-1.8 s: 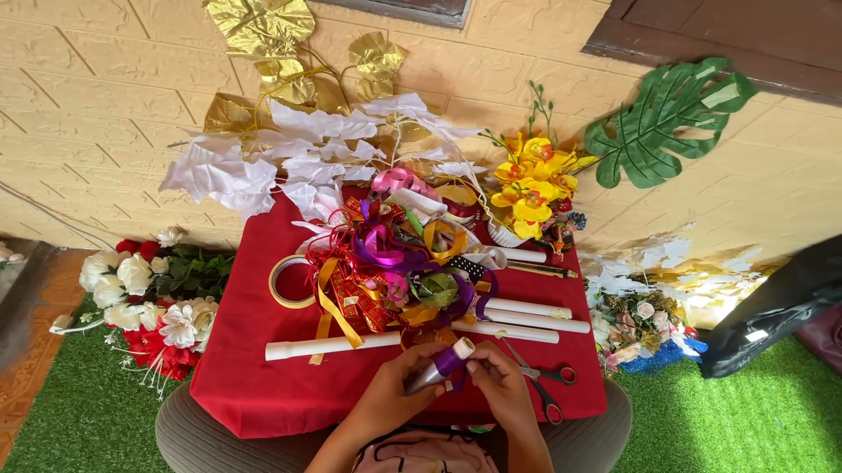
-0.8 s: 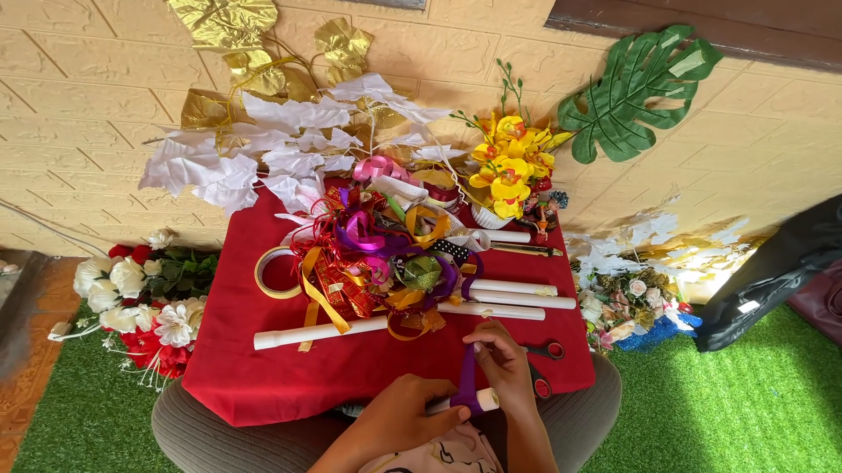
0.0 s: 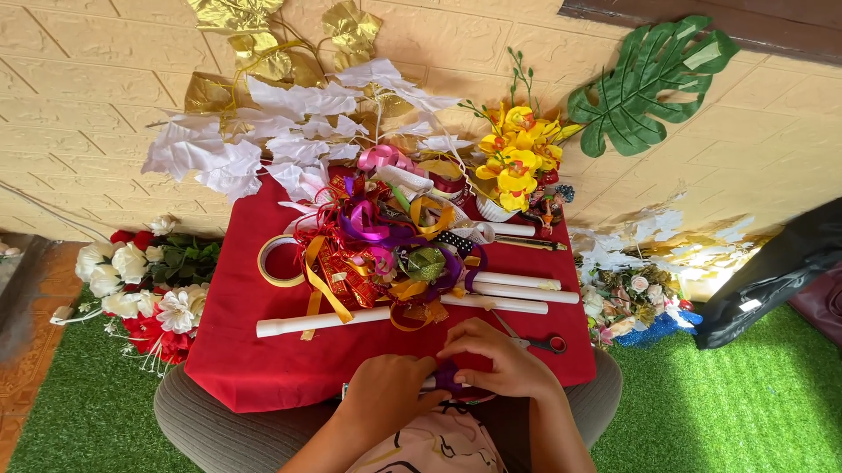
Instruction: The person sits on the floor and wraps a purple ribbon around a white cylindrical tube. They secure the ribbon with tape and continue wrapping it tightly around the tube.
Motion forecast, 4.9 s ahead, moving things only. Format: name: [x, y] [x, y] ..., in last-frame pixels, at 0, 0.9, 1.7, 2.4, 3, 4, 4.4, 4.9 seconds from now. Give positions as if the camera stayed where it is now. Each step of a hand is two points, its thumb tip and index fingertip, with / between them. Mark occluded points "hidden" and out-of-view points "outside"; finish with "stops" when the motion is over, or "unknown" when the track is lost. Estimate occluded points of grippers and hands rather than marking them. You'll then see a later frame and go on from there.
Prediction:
white tube with silver and teal wrapping: [425, 384] [428, 368] [440, 390] [442, 405] [446, 409] [446, 399] [431, 374] [431, 383]
purple ribbon strip: [446, 377] [445, 358] [463, 373] [471, 388] [476, 388] [470, 387] [479, 363] [446, 379]
left hand: [447, 397]/[426, 372] [451, 377]/[437, 372] [462, 395]/[457, 378] [465, 418]/[449, 397] [471, 425]/[446, 418] [460, 399]/[451, 414] [446, 379]/[451, 360] [447, 390]/[445, 374]
right hand: [453, 375]/[439, 356] [467, 371]/[461, 342] [463, 377]/[458, 358] [470, 356]/[463, 360] [476, 340]/[469, 354] [472, 358]/[462, 364] [514, 355]/[506, 347] [514, 385]/[486, 342]

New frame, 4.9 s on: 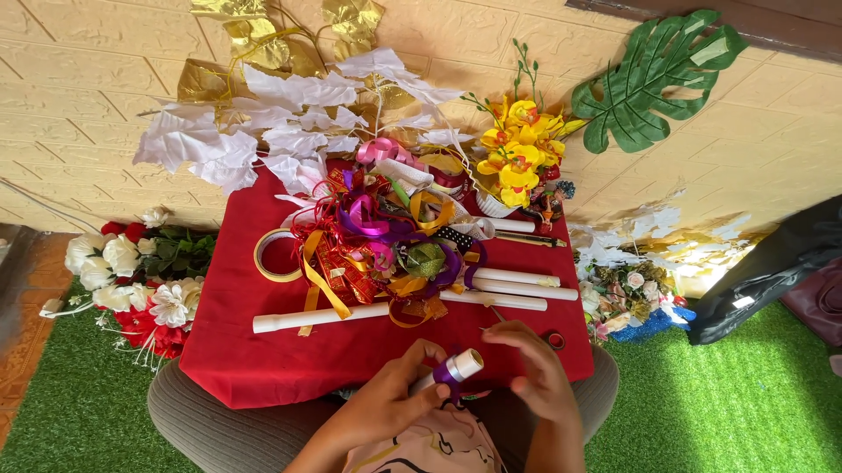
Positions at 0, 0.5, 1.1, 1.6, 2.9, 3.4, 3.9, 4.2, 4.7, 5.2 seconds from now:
white tube with silver and teal wrapping: [432, 381] [435, 388] [433, 356] [430, 329] [455, 379] [457, 378] [449, 359] [436, 351] [429, 360] [430, 378]
purple ribbon strip: [446, 377] [454, 381] [451, 350] [446, 327] [473, 364] [476, 366] [462, 350] [454, 340] [457, 344] [463, 349]
left hand: [447, 388]/[446, 371] [459, 396]/[457, 371] [454, 360]/[446, 361] [438, 327]/[437, 344] [481, 395]/[458, 353] [468, 382]/[463, 354] [459, 365]/[451, 329] [446, 356]/[436, 314] [430, 337]/[445, 363] [447, 351]/[451, 365]
right hand: [516, 383]/[487, 340] [460, 369]/[453, 354] [464, 328]/[460, 325] [459, 302]/[450, 302] [468, 330]/[460, 335] [479, 347]/[466, 346] [480, 350]/[476, 350] [476, 353]/[478, 359] [482, 361]/[480, 364] [488, 360]/[486, 364]

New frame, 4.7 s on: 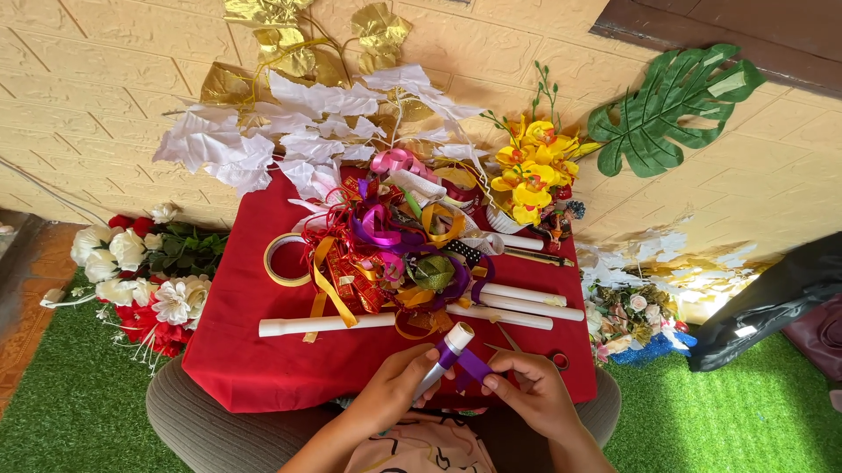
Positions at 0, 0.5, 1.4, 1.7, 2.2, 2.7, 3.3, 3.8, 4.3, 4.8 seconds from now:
white tube with silver and teal wrapping: [433, 374] [433, 393] [437, 392] [443, 404] [449, 381] [453, 376] [443, 366] [447, 370] [440, 366] [440, 368]
left hand: [435, 351]/[449, 378] [452, 367]/[454, 381] [451, 360]/[473, 380] [460, 376]/[480, 382] [470, 380]/[476, 381] [471, 381]/[465, 354] [457, 365]/[449, 340] [457, 371]/[454, 334] [454, 366]/[452, 335] [460, 369]/[447, 338]
right hand: [487, 378]/[484, 382] [493, 378]/[490, 382] [490, 373]/[489, 381] [489, 375]/[489, 386] [487, 372]/[489, 387] [481, 367]/[484, 372] [469, 361]/[470, 352] [478, 349]/[483, 354] [477, 351]/[476, 348] [476, 355]/[474, 351]

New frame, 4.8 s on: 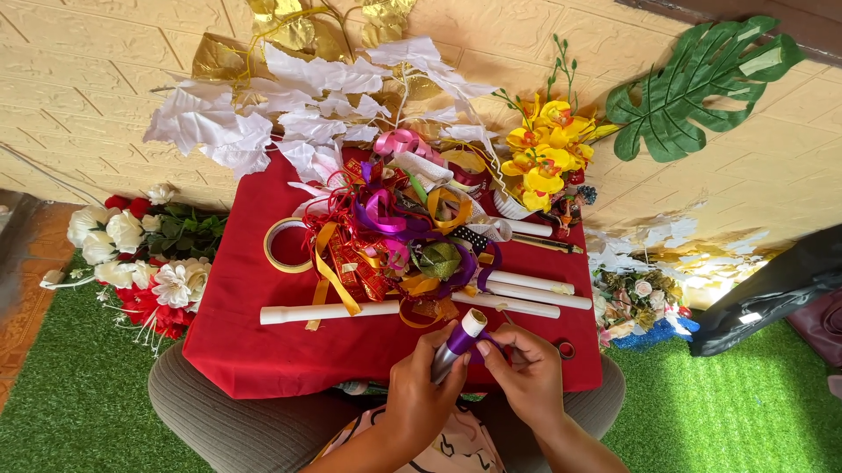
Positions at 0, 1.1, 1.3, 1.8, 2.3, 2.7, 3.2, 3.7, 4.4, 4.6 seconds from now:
white tube with silver and teal wrapping: [445, 359] [441, 356] [444, 354] [455, 366] [452, 373] [456, 370] [455, 359] [447, 378] [443, 349] [434, 338]
purple ribbon strip: [464, 340] [462, 341] [462, 340] [472, 359] [469, 366] [468, 366] [469, 355] [470, 349] [465, 338] [458, 330]
left hand: [465, 360]/[452, 328] [466, 360]/[457, 340] [469, 359]/[455, 310] [469, 367]/[462, 339] [471, 380]/[457, 374] [465, 366]/[449, 382] [448, 349]/[442, 376] [448, 344]/[467, 375] [443, 343]/[459, 314] [434, 335]/[446, 306]
right hand: [482, 347]/[480, 342] [481, 351]/[476, 348] [480, 350]/[476, 351] [489, 359]/[484, 361] [486, 369]/[483, 370] [485, 369]/[486, 374] [485, 366]/[487, 377] [493, 359]/[493, 367] [488, 356]/[490, 345] [493, 355]/[496, 351]

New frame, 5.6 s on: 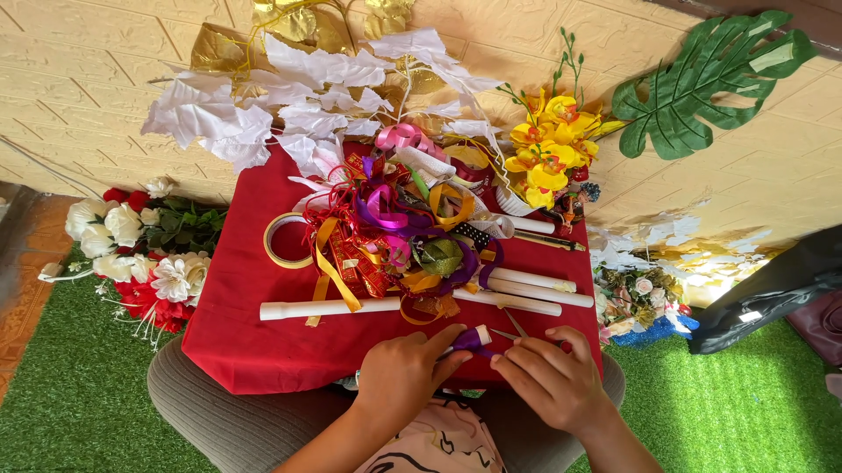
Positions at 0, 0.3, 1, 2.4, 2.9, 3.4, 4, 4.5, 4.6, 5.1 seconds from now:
white tube with silver and teal wrapping: [446, 351] [450, 359] [445, 354] [451, 375] [453, 373] [442, 356] [438, 349] [434, 339] [435, 340] [436, 350]
purple ribbon strip: [470, 343] [473, 352] [468, 347] [484, 371] [477, 369] [461, 348] [460, 344] [464, 341] [467, 342] [454, 356]
left hand: [467, 357]/[459, 327] [472, 367]/[460, 341] [464, 363]/[450, 340] [481, 390]/[461, 350] [475, 384]/[479, 351] [459, 360]/[465, 336] [453, 353]/[460, 334] [446, 342]/[452, 320] [450, 342]/[456, 327] [458, 347]/[472, 336]
right hand: [499, 362]/[499, 362] [489, 361]/[496, 357] [498, 359]/[500, 354] [479, 355]/[482, 352] [474, 339]/[472, 344] [483, 360]/[463, 337] [472, 346]/[468, 346] [479, 360]/[476, 364] [486, 359]/[482, 359] [483, 347]/[470, 341]

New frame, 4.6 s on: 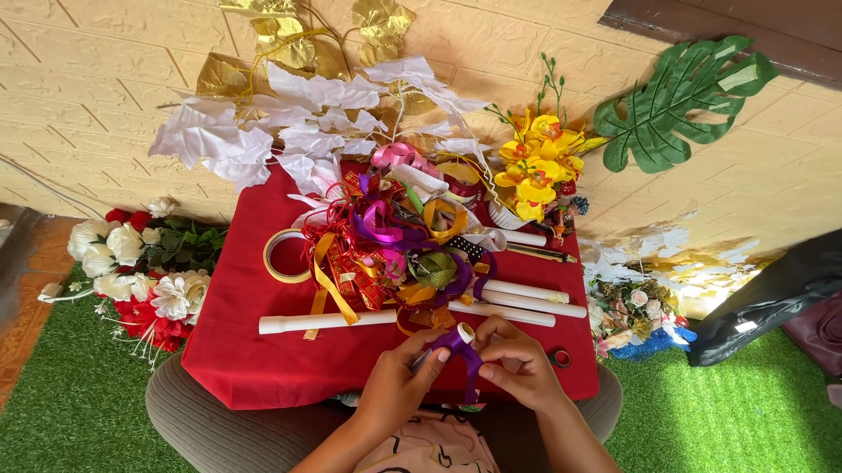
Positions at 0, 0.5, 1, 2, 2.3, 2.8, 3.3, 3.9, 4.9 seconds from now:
white tube with silver and teal wrapping: [432, 349] [433, 360] [434, 366] [442, 371] [438, 363] [435, 367] [436, 367] [436, 369] [439, 376]
purple ribbon strip: [462, 351] [450, 365] [454, 348] [457, 351] [462, 342] [471, 353] stops
left hand: [445, 351]/[451, 336] [453, 356]/[467, 345] [461, 364]/[453, 369] [463, 372]/[454, 358] [460, 362]/[456, 350] [448, 351]/[459, 353] [457, 363]/[458, 356] [456, 366]/[459, 362] [461, 372]/[463, 369]
right hand: [481, 366]/[477, 367] [478, 355]/[465, 349] [465, 349]/[458, 299] [458, 349]/[457, 340] [467, 354]/[476, 345] [487, 373]/[499, 364] [468, 331]/[466, 324] [463, 336]/[467, 333] [462, 325]/[460, 317]

